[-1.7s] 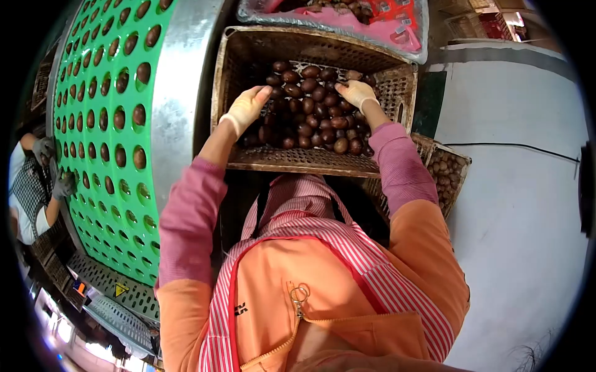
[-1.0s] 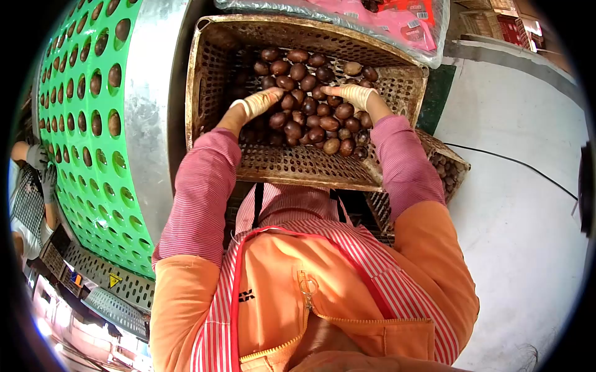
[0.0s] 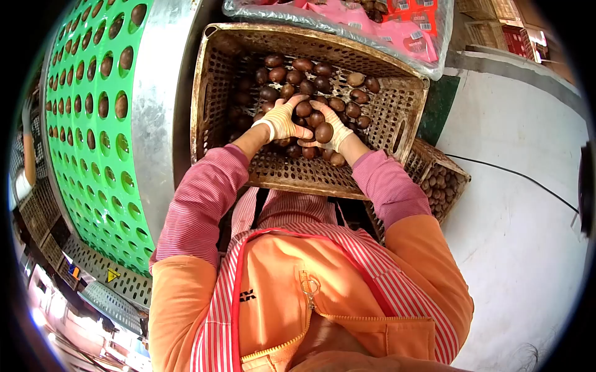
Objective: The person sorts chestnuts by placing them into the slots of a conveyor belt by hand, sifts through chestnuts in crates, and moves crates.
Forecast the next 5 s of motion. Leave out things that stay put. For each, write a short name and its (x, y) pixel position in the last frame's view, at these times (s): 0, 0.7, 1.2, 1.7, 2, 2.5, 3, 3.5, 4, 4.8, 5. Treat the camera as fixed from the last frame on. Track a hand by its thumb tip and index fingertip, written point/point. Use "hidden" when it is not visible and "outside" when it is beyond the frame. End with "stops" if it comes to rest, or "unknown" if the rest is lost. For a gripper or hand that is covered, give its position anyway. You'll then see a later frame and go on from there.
handful of brown chestnuts: (310, 121) (259, 124) (94, 219) (92, 231) (75, 203) (84, 207) hidden hidden hidden hidden hidden
left hand: (309, 140)/(303, 96) (284, 129)/(280, 64) (105, 214)/(92, 186) (91, 229)/(91, 216) (83, 190)/(78, 188) (79, 198)/(83, 186) (126, 240)/(115, 232) (111, 251)/(114, 237) (78, 133)/(69, 131) (94, 195)/(88, 195) (108, 206)/(106, 204)
right hand: (313, 100)/(303, 110) (281, 71)/(267, 77) (86, 192)/(96, 196) (95, 177)/(83, 174) (76, 172)/(69, 163) (108, 176)/(95, 175) (114, 213)/(103, 207) (120, 212)/(118, 216) (117, 167)/(109, 162) (138, 155)/(128, 153) (138, 156)/(130, 154)

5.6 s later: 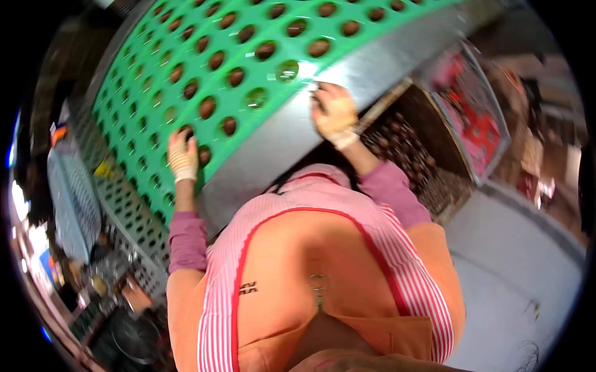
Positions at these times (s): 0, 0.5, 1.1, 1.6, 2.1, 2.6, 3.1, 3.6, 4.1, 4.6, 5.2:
handful of brown chestnuts: hidden (389, 144) (389, 144) (386, 137) (395, 136) (415, 122) (202, 109) (149, 165) (139, 143) hidden hidden
left hand: (194, 139)/(189, 127) (352, 113)/(343, 90) (397, 111)/(382, 113) (404, 115)/(395, 119) (416, 137)/(409, 119) (434, 135)/(424, 99) (188, 112)/(179, 92) (138, 175)/(135, 175) (125, 148)/(121, 145) (165, 167)/(152, 148) (192, 177)/(181, 163)
right hand: (315, 102)/(316, 93) (427, 154)/(425, 157) (430, 146)/(420, 150) (423, 134)/(404, 133) (424, 131)/(407, 128) (448, 119)/(419, 113) (184, 91)/(186, 104) (155, 168)/(145, 150) (161, 107)/(155, 103) (188, 121)/(185, 109) (262, 112)/(253, 100)

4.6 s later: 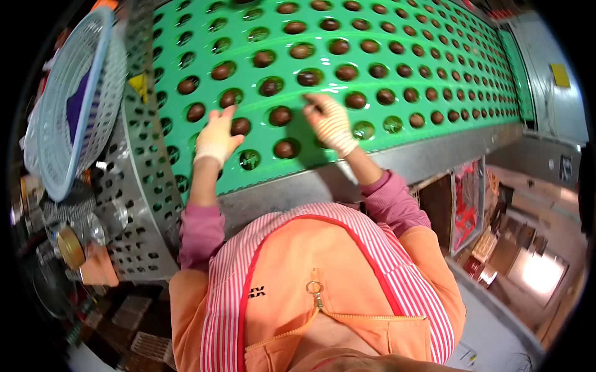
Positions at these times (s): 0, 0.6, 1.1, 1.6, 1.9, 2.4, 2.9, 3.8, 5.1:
few brown chestnuts: hidden hidden hidden (403, 201) (403, 199) (418, 133) (409, 130) hidden hidden
left hand: (236, 135)/(232, 106) (283, 169)/(279, 148) (255, 126)/(255, 111) (281, 148)/(285, 126) (268, 173)/(267, 153) (295, 168)/(293, 147) (330, 155)/(327, 137) (285, 169)/(276, 150) (314, 49)/(311, 37)
right hand: (303, 110)/(304, 96) (361, 144)/(362, 131) (458, 187)/(460, 183) (399, 201)/(406, 197) (400, 199)/(406, 194) (411, 146)/(416, 129) (405, 132)/(403, 121) (387, 155)/(399, 142) (420, 185)/(424, 178)

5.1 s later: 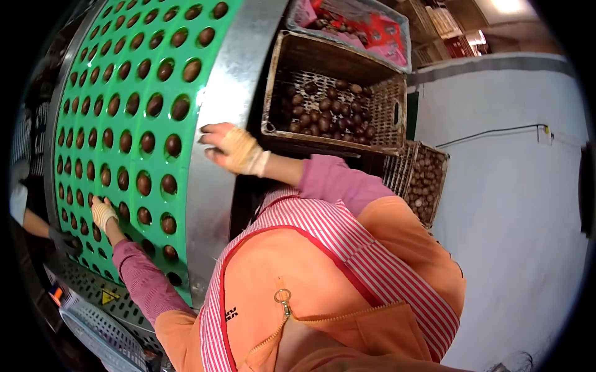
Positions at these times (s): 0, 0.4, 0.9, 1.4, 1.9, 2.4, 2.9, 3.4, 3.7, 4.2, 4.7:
handful of brown chestnuts: hidden (317, 123) (317, 123) (314, 121) (309, 114) (330, 96) (214, 125) (156, 253) (138, 272) (144, 252) (142, 274)
left hand: (104, 199)/(96, 199) (105, 181)/(90, 175) (306, 93)/(290, 91) (300, 100)/(297, 98) (322, 109)/(303, 95) (334, 89)/(321, 75) (212, 135)/(181, 120) (151, 264)/(146, 271) (141, 285)/(141, 290) (164, 273)/(154, 282) (156, 295)/(145, 293)
right hand: (209, 154)/(204, 143) (363, 97)/(369, 98) (347, 106)/(348, 114) (335, 93)/(327, 104) (319, 89)/(309, 98) (326, 74)/(316, 83) (193, 109)/(190, 126) (135, 282)/(144, 278) (126, 283)/(130, 284) (122, 264)/(125, 261) (121, 280)/(121, 274)

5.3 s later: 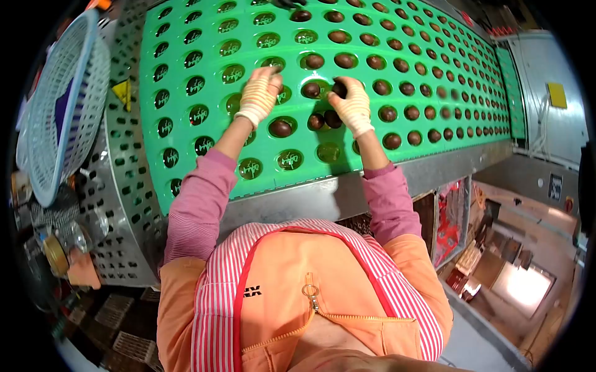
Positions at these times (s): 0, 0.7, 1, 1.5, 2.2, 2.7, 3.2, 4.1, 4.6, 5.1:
handful of brown chestnuts: (337, 91) (314, 94) hidden hidden hidden hidden hidden hidden hidden hidden
small handful of brown chestnuts: hidden hidden hidden hidden hidden (377, 228) (358, 210) (255, 158) (220, 156) (183, 158)
small handful of dark chestnuts: hidden hidden hidden hidden hidden (362, 251) (360, 246) (370, 242) (306, 170) (242, 107)
left hand: (282, 81)/(276, 68) (249, 179)/(251, 161) (248, 193)/(254, 179) (242, 194)/(246, 181) (252, 194)/(249, 174) (367, 235)/(379, 228) (351, 221)/(362, 218) (268, 172)/(260, 146) (229, 150)/(230, 143) (167, 156)/(185, 137)
right hand: (333, 95)/(336, 82) (315, 107)/(312, 90) (290, 71)/(281, 60) (295, 97)/(305, 86) (386, 245)/(393, 244) (359, 251)/(371, 249) (353, 245)/(368, 238) (375, 234)/(375, 226) (306, 182)/(304, 158) (248, 119)/(241, 98)

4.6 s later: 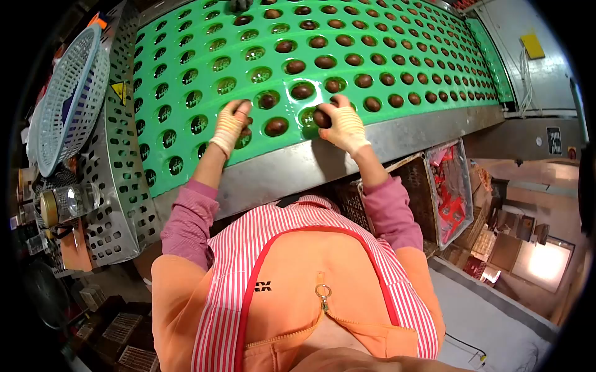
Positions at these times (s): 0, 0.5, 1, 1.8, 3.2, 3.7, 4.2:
small handful of brown chestnuts: (241, 113) (207, 108) (226, 82) hidden hidden hidden hidden
small handful of dark chestnuts: (324, 116) (259, 74) (249, 52) hidden hidden hidden hidden
handful of brown chestnuts: hidden hidden hidden (409, 214) (386, 211) (413, 200) (315, 159)
left hand: (251, 103)/(250, 103) (192, 103)/(209, 92) (230, 88)/(224, 72) (232, 86)/(230, 71) (375, 206)/(384, 206) (404, 213)/(412, 203) (316, 189)/(322, 163)
right hand: (326, 129)/(321, 106) (265, 83)/(257, 67) (258, 61)/(254, 46) (344, 181)/(348, 170) (370, 231)/(376, 217) (400, 206)/(394, 202) (327, 125)/(326, 114)

